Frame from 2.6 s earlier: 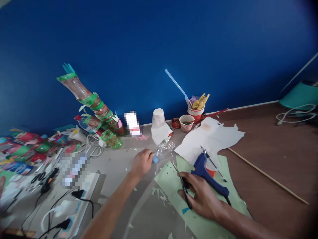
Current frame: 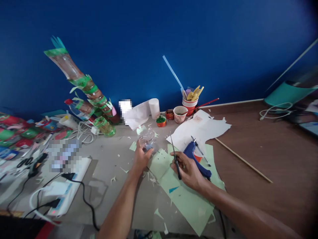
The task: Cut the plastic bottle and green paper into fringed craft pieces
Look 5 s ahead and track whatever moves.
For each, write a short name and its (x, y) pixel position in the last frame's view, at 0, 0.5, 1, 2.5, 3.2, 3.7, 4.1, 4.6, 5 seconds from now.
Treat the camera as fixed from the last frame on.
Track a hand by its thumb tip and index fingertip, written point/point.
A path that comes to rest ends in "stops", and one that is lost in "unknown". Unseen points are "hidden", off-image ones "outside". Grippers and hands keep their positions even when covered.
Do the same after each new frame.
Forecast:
black-handled scissors: (175, 158) (176, 157) (175, 158) (176, 157) (183, 153) (181, 156) (179, 154) (177, 156) (179, 155)
clear plastic bottle with blue cap: (147, 141) (145, 132) stops
small light green paper piece: (160, 164) (160, 164) (160, 164) (164, 166) (169, 156) (165, 157) (163, 156) (161, 153) (161, 152)
left hand: (152, 149)/(146, 140) (149, 137)/(142, 128) (142, 145)/(134, 136) (159, 166)/(159, 167) (154, 156)/(154, 148) (165, 164)/(165, 154) (159, 157)/(159, 158) (157, 157)/(157, 152) (164, 164)/(162, 157)
right hand: (171, 164)/(171, 157) (172, 164)/(172, 156) (171, 164)/(171, 156) (171, 165)/(171, 156) (176, 159)/(179, 150) (175, 162)/(177, 152) (173, 163)/(175, 152) (171, 165)/(173, 154) (173, 162)/(175, 152)

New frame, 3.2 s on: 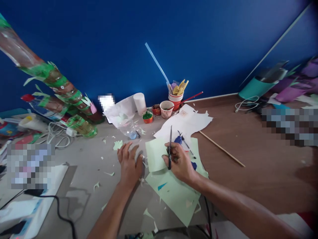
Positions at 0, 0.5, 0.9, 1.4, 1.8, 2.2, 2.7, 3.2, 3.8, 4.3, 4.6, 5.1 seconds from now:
black-handled scissors: (170, 150) (168, 153) (166, 151) (164, 153) (167, 152) (163, 153) (167, 150) (166, 150) (171, 143) (164, 153) stops
small light green paper piece: (157, 155) (152, 155) (150, 155) (148, 153) (148, 151) (150, 149) (153, 159) (153, 163) (152, 166) (155, 171) (154, 168) (153, 166)
left hand: (141, 156)/(141, 148) (152, 164)/(152, 153) (146, 157)/(146, 157) (144, 157)/(144, 151) (152, 163)/(150, 156) (149, 160)/(146, 153) (149, 163)/(151, 158) (148, 161)/(147, 155) (146, 163)/(145, 164) (146, 167)/(150, 171) (142, 161)/(145, 157) (147, 159)/(144, 164)
right hand: (164, 157)/(166, 147) (163, 160)/(164, 149) (161, 161)/(162, 149) (159, 163)/(160, 152) (161, 160)/(162, 150) (159, 163)/(160, 152) (158, 161)/(161, 150) (159, 161)/(161, 151) (165, 151)/(166, 144) (158, 164)/(159, 152) (158, 163)/(160, 151) (159, 162)/(160, 151)

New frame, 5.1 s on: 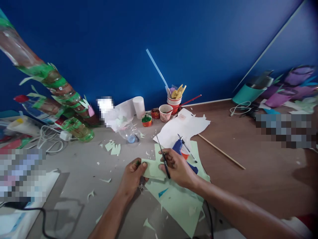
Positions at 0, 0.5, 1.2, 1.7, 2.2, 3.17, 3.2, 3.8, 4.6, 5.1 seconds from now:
small light green paper piece: (153, 170) (151, 168) (150, 161) (152, 165) (154, 166) (157, 174) (157, 174) (158, 179) (155, 160) (154, 161)
left hand: (147, 162)/(143, 168) (144, 163)/(143, 168) (153, 167)/(154, 174) (156, 169)/(152, 178) (152, 165)/(149, 176) (151, 167)/(146, 176) (151, 167)/(145, 176) (148, 164)/(145, 175) (157, 171)/(152, 176) (156, 170)/(152, 175)

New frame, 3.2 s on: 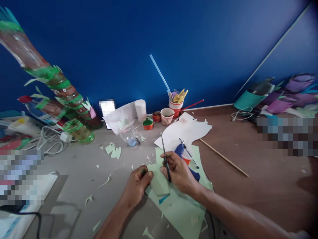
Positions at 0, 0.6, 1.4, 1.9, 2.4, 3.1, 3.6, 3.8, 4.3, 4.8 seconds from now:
small light green paper piece: (158, 180) (160, 184) (157, 165) (155, 165) (153, 164) (154, 165) (152, 168) (153, 166) (152, 165) (160, 175)
left hand: (152, 171)/(146, 181) (149, 169)/(146, 180) (158, 177)/(153, 181) (157, 176)/(153, 180) (154, 173)/(153, 175) (150, 170)/(151, 177) (150, 167)/(150, 170) (150, 168)/(149, 179) (155, 174)/(153, 179) (162, 184)/(162, 185)

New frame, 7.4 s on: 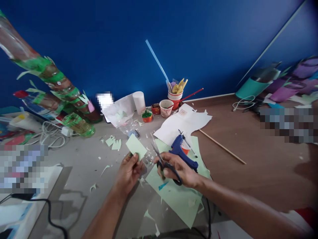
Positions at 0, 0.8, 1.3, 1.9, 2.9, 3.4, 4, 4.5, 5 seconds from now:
black-handled scissors: (162, 163) (159, 171) (159, 170) (159, 169) (158, 166) (158, 165) (159, 164) (159, 160) (161, 157)
small light green paper piece: (136, 147) (129, 145) (129, 145) (135, 148) (138, 148) (137, 148) (142, 150) stops
left hand: (139, 154)/(136, 162) (131, 152)/(131, 159) (131, 152)/(130, 159) (138, 155)/(137, 162) (142, 155)/(139, 164) (140, 155)/(138, 161) (146, 158)/(144, 161) (147, 158)/(145, 161) (147, 158)/(147, 158)
right hand: (164, 174)/(158, 165) (166, 178)/(153, 178) (167, 176)/(153, 178) (168, 174)/(153, 176) (164, 168)/(155, 171) (164, 168)/(156, 171) (166, 162)/(153, 169) (164, 159)/(155, 166) (167, 157)/(158, 164)

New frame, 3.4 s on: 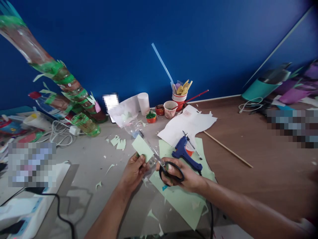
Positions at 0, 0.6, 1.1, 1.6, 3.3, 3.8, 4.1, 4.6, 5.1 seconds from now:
black-handled scissors: (162, 165) (164, 164) (164, 160) (166, 158) (172, 148) (168, 152) (164, 160) (173, 147) (173, 148)
small light green paper piece: (142, 148) (147, 150) (148, 151) (148, 151) (144, 148) (146, 149) (146, 149) (157, 158) (160, 162)
left hand: (145, 155)/(143, 161) (151, 158)/(149, 161) (151, 158)/(150, 161) (152, 158)/(151, 158) (145, 156)/(144, 156) (146, 154)/(144, 148) (146, 153)/(144, 151) (154, 160)/(154, 155) (156, 163)/(159, 160)
right hand: (169, 168)/(160, 171) (171, 162)/(158, 169) (169, 160)/(159, 166) (172, 158)/(163, 164) (170, 153)/(167, 150) (164, 159)/(163, 154) (159, 168)/(161, 162) (165, 155)/(168, 146) (165, 157)/(168, 148)

